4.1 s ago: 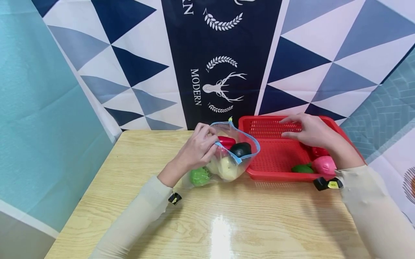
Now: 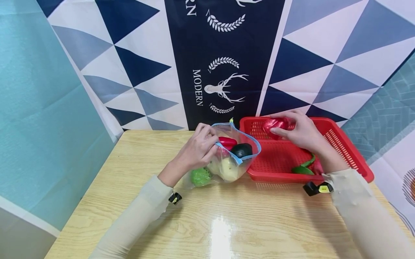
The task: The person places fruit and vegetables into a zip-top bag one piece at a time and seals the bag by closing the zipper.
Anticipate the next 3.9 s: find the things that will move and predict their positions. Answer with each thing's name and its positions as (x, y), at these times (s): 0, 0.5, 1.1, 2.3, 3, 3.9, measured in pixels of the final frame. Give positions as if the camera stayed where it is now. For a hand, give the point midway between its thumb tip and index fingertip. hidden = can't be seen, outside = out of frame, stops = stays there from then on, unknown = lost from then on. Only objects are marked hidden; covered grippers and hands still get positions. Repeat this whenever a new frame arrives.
clear zip-top bag with blue zipper: (224, 155) (224, 156) (224, 156) (223, 156) (221, 155) (202, 136)
red bell pepper: (276, 128) (268, 124) (250, 127) (204, 136) stops
left hand: (222, 146) (221, 146) (222, 146) (220, 146) (217, 147) (181, 108)
right hand: (278, 124) (273, 118) (257, 124) (255, 129) (256, 141) (236, 96)

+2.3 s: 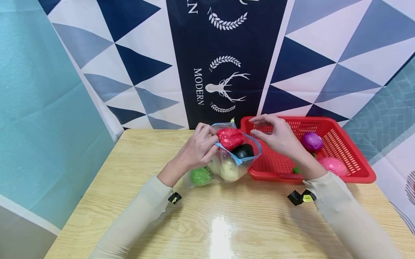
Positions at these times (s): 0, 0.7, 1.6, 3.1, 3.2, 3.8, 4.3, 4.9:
clear zip-top bag with blue zipper: (224, 155) (222, 155) (203, 135) (213, 143) stops
left hand: (221, 146) (218, 146) (182, 107) (207, 127) stops
right hand: (257, 128) (257, 140) (237, 95) (261, 111) (262, 112) (277, 115) (283, 144) (300, 164)

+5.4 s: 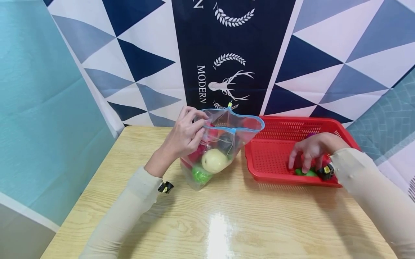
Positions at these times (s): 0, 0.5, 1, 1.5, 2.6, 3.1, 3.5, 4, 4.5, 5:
green lime: (306, 173) (308, 173) (307, 172) (304, 164) (282, 134) (275, 124) (272, 113) (264, 112) (252, 124) (242, 132)
right hand: (305, 170) (308, 172) (308, 171) (305, 159) (288, 131) (284, 121) (282, 110) (275, 108) (264, 122) (268, 122)

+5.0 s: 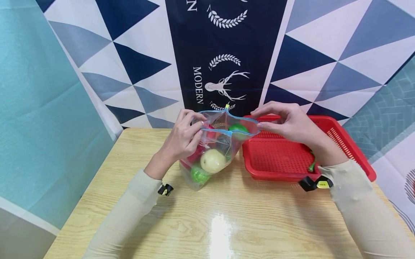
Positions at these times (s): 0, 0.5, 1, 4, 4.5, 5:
pink apple: (326, 167) (326, 167) (326, 167) (323, 153) (305, 143) (288, 133)
right hand: (264, 121) (276, 125) (286, 134) (324, 153) (305, 145) (288, 132)

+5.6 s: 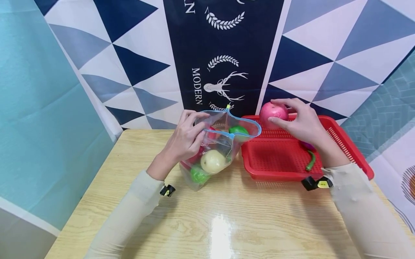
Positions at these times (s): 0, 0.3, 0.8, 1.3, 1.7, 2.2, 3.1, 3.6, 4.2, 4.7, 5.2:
pink apple: (274, 116) (268, 110) (248, 109) (230, 126) (221, 149) stops
right hand: (278, 111) (275, 104) (257, 110) (238, 130) (238, 130) (258, 125) (283, 131) (297, 143) (305, 153) (306, 158) (308, 158)

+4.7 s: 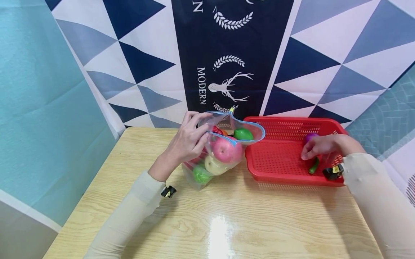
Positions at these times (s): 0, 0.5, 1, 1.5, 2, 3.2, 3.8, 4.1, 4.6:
green chili pepper: (316, 163) (314, 164) (316, 156) (312, 151) (298, 134) (255, 119) (236, 133) stops
right hand: (310, 160) (312, 161) (311, 155) (313, 151) (301, 141) (266, 134) (251, 139) (253, 139) (274, 133)

